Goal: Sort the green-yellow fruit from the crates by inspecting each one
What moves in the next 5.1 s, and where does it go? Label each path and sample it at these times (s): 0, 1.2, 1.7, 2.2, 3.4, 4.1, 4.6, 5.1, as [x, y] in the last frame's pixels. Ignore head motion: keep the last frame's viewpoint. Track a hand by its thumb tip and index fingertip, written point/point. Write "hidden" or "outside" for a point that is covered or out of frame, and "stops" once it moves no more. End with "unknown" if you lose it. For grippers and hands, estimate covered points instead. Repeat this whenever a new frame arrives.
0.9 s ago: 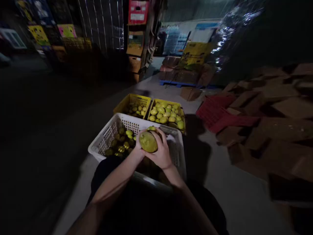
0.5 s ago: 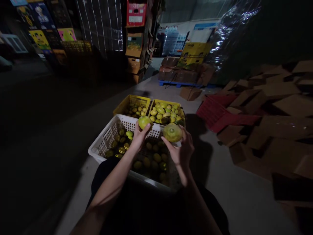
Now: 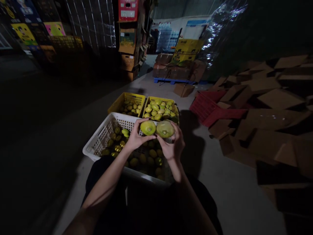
large pale green-yellow fruit: [165, 129] [157, 134] [160, 138] [162, 137] hidden [163, 141] [159, 136] [164, 137]
small bright green-yellow fruit: [148, 128] [144, 128] [142, 129] [139, 128] [140, 131] [148, 136] [141, 128] [138, 128]
left hand: [156, 137]/[149, 120] [145, 123]/[145, 122] [138, 123]/[147, 124] [134, 122]/[140, 122] [136, 122]/[141, 124] [146, 126]/[150, 128] [137, 125]/[142, 123] [133, 121]/[139, 119]
right hand: [158, 133]/[170, 122] [164, 128]/[159, 128] [166, 130]/[160, 130] [170, 130]/[159, 132] unknown

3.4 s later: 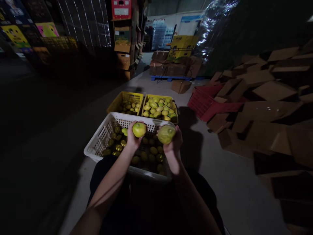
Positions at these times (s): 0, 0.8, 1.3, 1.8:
small bright green-yellow fruit: [139, 129] [148, 133] [141, 126] [137, 126]
left hand: [136, 121]/[140, 123] [145, 124]/[150, 125] [136, 123]/[141, 121] [132, 119]/[138, 118]

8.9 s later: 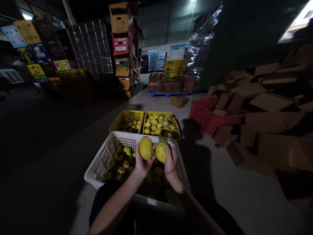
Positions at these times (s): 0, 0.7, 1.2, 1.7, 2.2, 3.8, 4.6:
round dark-spotted yellow fruit: [161, 152] [157, 159] [154, 157] [155, 156] [161, 156] [152, 152] hidden
large oval yellow fruit: [146, 148] [143, 152] [143, 149] [140, 152] [139, 152] [135, 150] [139, 155]
left hand: [140, 143]/[148, 142] [139, 144]/[143, 143] [142, 140]/[145, 139] [137, 146]/[141, 146] [135, 146]/[139, 145] [131, 143]/[136, 140] [137, 143]/[140, 144]
right hand: [167, 145]/[164, 144] [160, 160]/[157, 151] [153, 151]/[152, 147] [156, 145]/[154, 149] [167, 147]/[160, 148] [153, 142]/[149, 146] [136, 161]/[139, 146]

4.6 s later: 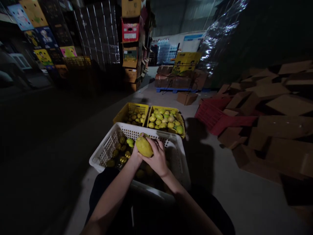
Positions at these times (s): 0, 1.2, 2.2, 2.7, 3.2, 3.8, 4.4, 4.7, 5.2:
large oval yellow fruit: [144, 146] [161, 142] [162, 140] [161, 139] [161, 143] [161, 143] [163, 140] [164, 140] [162, 140]
left hand: [143, 135]/[146, 136] [146, 139]/[144, 135] [136, 131]/[142, 124] [139, 131]/[146, 127] [139, 134]/[142, 132] [140, 134]/[143, 130] [140, 134]/[147, 129] [141, 134]/[148, 131] [137, 132]/[141, 129]
right hand: [140, 152]/[145, 138] [157, 144]/[162, 137] [169, 131]/[163, 132] [168, 134]/[163, 134] [170, 133]/[166, 135] stops

